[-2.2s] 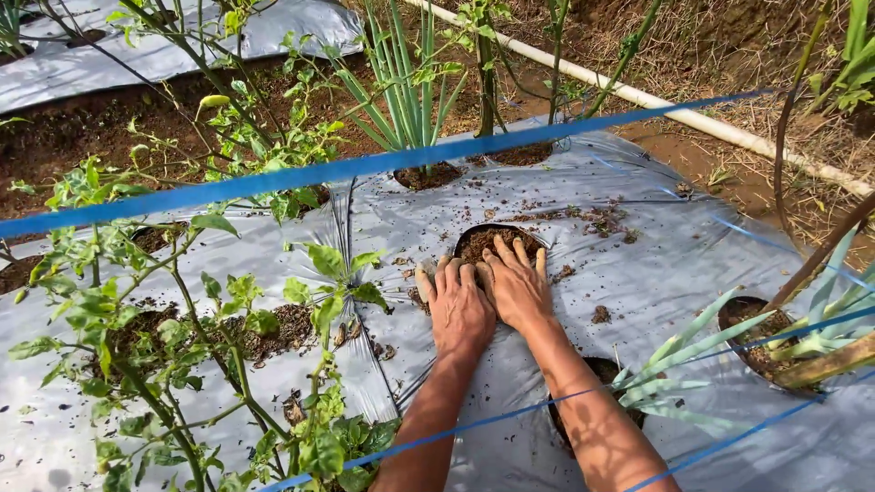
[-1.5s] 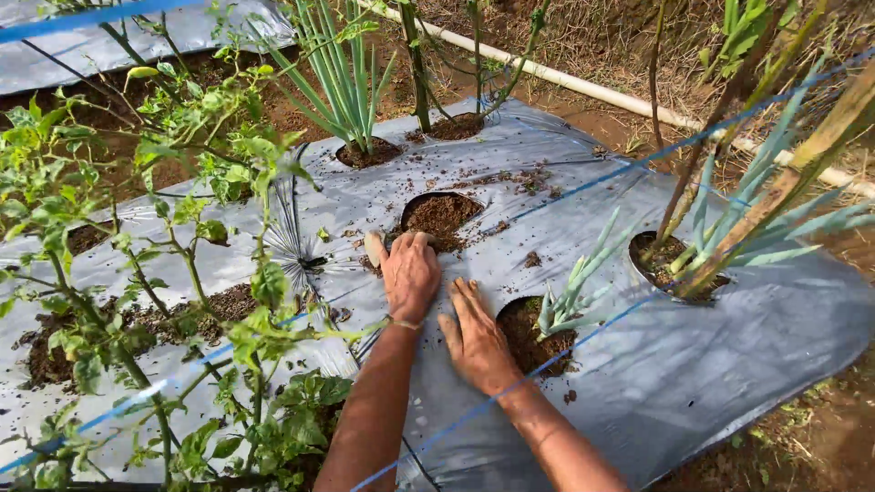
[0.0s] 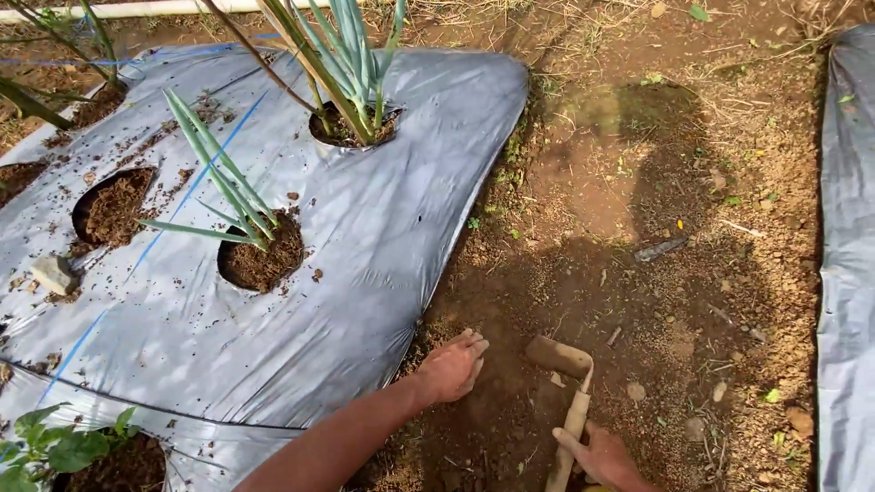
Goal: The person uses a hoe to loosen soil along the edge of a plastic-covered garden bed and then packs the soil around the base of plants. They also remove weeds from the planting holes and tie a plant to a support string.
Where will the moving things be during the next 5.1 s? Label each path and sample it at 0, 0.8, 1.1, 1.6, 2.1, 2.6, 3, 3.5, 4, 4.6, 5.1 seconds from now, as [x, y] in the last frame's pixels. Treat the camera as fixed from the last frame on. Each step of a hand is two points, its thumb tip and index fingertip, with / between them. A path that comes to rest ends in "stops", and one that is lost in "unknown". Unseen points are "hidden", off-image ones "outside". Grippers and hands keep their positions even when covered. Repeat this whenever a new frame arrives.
small wooden-handled hoe: [577, 407] [531, 303] [528, 319] [525, 326] [525, 333] [525, 320] [517, 364] [521, 345] [525, 319] [522, 350] [521, 331]
left hand: [483, 361]/[486, 342] [526, 376]/[513, 359] [538, 414]/[527, 415] [527, 420]/[519, 423] [522, 440]/[507, 440] [529, 408]/[512, 421] [536, 472]/[519, 479] [533, 441]/[527, 452] [518, 414]/[510, 419] [530, 449]/[507, 435] [519, 428]/[510, 440]
right hand: [555, 426]/[585, 420] [522, 313]/[525, 328] [518, 331]/[522, 344] [515, 336]/[517, 349] [511, 347]/[514, 361] [513, 333]/[513, 343] [507, 384]/[508, 395] [509, 359]/[511, 373] [513, 333]/[514, 345] [510, 367]/[512, 378] [509, 346]/[511, 356]

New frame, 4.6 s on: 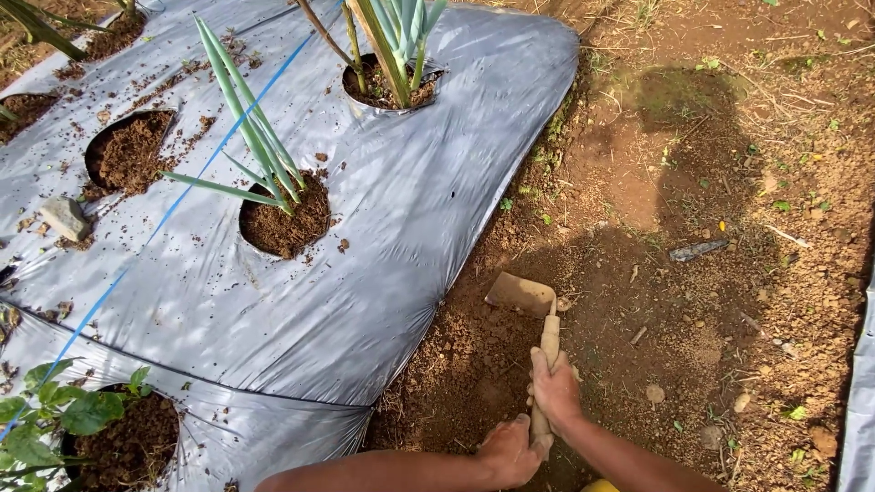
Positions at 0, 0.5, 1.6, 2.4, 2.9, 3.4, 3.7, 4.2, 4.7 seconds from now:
small wooden-handled hoe: [550, 338] [549, 318] [540, 336] [548, 338] [553, 341] [556, 335] [547, 383] [546, 335] [545, 314]
left hand: [551, 438]/[525, 420] [539, 415]/[528, 426] [547, 439]/[524, 449] [437, 387]/[462, 381] [440, 356]/[466, 356] [443, 359]/[461, 352] [427, 365]/[464, 361] [451, 401]/[467, 369] [454, 404]/[467, 373]
right hand: [535, 353]/[536, 364] [534, 331]/[536, 342] [529, 352]/[530, 365] [536, 353]/[541, 366] [542, 356]/[546, 369] [544, 350]/[548, 363] [537, 396]/[541, 404] [534, 349]/[539, 362] [531, 324]/[532, 337]

